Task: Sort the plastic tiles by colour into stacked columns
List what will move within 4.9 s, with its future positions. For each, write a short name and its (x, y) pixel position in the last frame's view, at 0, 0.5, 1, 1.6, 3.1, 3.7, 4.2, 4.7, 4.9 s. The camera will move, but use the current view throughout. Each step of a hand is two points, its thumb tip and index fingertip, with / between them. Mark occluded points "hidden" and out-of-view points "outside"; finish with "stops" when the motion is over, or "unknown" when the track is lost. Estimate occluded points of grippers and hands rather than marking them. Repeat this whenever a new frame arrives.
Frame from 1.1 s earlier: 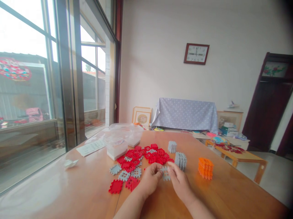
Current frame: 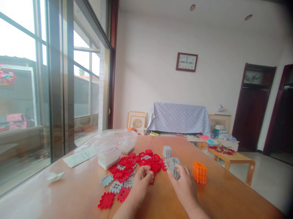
grey window tile: (170, 164) (175, 159) (175, 159) (175, 159) (175, 159) (175, 159) (175, 159) hidden hidden
grey window tile: (129, 182) (129, 182) (129, 182) (129, 182) (142, 163) (143, 162) (149, 157) (176, 157) (175, 158)
left hand: (154, 172)/(151, 170) (154, 171)/(151, 170) (153, 170)/(151, 170) (129, 162)/(127, 161) (140, 163)/(139, 166) (141, 163)/(138, 166) (141, 162)/(140, 164) stops
right hand: (170, 171)/(175, 166) (176, 162)/(181, 162) (176, 164)/(182, 162) (147, 180)/(144, 175) (148, 163)/(146, 164) (146, 169)/(148, 161) (151, 163)/(154, 157) (177, 161)/(183, 159) (175, 161)/(182, 160)

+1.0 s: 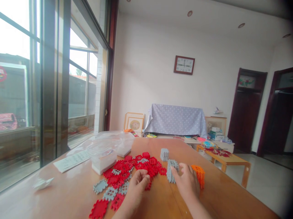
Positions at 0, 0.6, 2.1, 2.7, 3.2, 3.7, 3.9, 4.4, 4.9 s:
grey window tile: (124, 187) (124, 187) (139, 166) (139, 165) (146, 160) (174, 160) stops
left hand: (150, 175)/(147, 175) (124, 166)/(123, 165) (136, 167)/(135, 170) (137, 168)/(135, 170) (138, 166)/(136, 168) (139, 165)/(138, 169) (139, 165)/(138, 169) (147, 164)/(147, 166) (165, 159)/(168, 167)
right hand: (173, 168)/(179, 166) (143, 185)/(140, 180) (145, 168)/(143, 168) (142, 174)/(145, 165) (148, 167)/(151, 161) (174, 165)/(180, 162) (173, 165)/(179, 164) (189, 162)/(181, 162) (188, 163)/(177, 164)

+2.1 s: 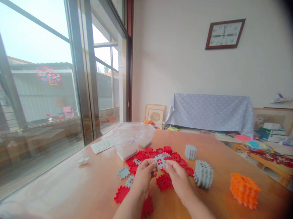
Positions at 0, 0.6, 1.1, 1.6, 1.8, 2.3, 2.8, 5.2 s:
grey window tile: (160, 161) (161, 160) (168, 156) (206, 161) stops
left hand: (157, 162)/(155, 165) (158, 163)/(155, 165) (159, 162)/(157, 163) (160, 160)/(159, 164) (161, 160)/(159, 164) (170, 162)/(169, 163) (194, 159)/(195, 167) (200, 153)/(205, 156)
right hand: (167, 164)/(165, 164) (164, 170)/(167, 161) (170, 165)/(175, 158) (207, 168)/(216, 166) (205, 168)/(214, 167) (231, 168)/(215, 164) (228, 169)/(208, 165) unknown

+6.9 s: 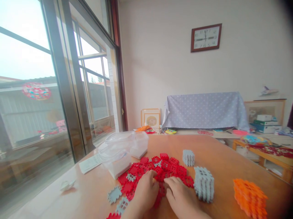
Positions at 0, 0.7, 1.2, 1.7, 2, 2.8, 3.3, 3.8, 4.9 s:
grey window tile: hidden hidden hidden hidden hidden hidden hidden (157, 177) (166, 167)
left hand: (155, 184)/(159, 179) (157, 194)/(162, 191) (159, 179)/(160, 176) (161, 158)/(161, 156) (166, 157)/(166, 156) (163, 171)/(166, 170) unknown
right hand: (172, 189)/(164, 184) (172, 192)/(174, 200) (172, 192)/(174, 200) (171, 196)/(171, 200) (171, 197)/(170, 199) (171, 195)/(173, 200) (174, 191)/(168, 181) (171, 194)/(168, 182) (171, 184)/(172, 167)

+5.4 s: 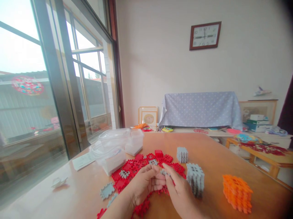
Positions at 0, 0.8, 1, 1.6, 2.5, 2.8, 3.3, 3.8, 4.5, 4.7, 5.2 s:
grey window tile: (164, 173) (163, 171) (165, 171) (195, 168) stops
left hand: (160, 170)/(159, 171) (161, 178)/(158, 166) (163, 178)/(160, 166) (163, 172)/(161, 169) (135, 163)/(137, 162) (143, 176)/(141, 168) (139, 164)/(142, 164) (147, 180)/(153, 170) (145, 179)/(150, 165) (145, 180)/(150, 170) (148, 181)/(154, 170)
right hand: (168, 177)/(163, 165) (169, 179)/(166, 160) (170, 179)/(166, 162) (203, 168)/(200, 154) (179, 177)/(180, 185) (165, 186)/(167, 195) (165, 185)/(168, 195) (165, 184)/(167, 193) (165, 184)/(167, 193) (164, 184)/(167, 193) (164, 198)/(155, 186)

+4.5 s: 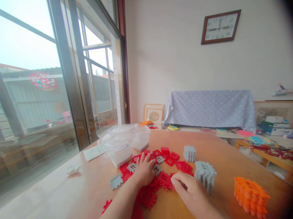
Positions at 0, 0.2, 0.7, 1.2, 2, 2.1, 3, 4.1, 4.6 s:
grey window tile: (157, 170) (157, 170) (157, 170) (154, 162) (171, 178) (171, 179) (214, 164) (207, 165) (207, 165)
left hand: (152, 173)/(156, 161) (152, 174)/(157, 166) (155, 175)/(161, 166) (154, 164)/(154, 161) (170, 174)/(165, 171) (170, 176)/(166, 172) (167, 164)/(173, 166) (199, 154)/(216, 160) (192, 157)/(206, 162)
right hand: (173, 180)/(175, 188) (173, 180)/(175, 189) (171, 193)/(163, 181) (171, 180)/(167, 170) (168, 186)/(174, 168) (171, 188)/(176, 169) (212, 170)/(217, 158) (222, 172)/(210, 162) (237, 178)/(219, 170)

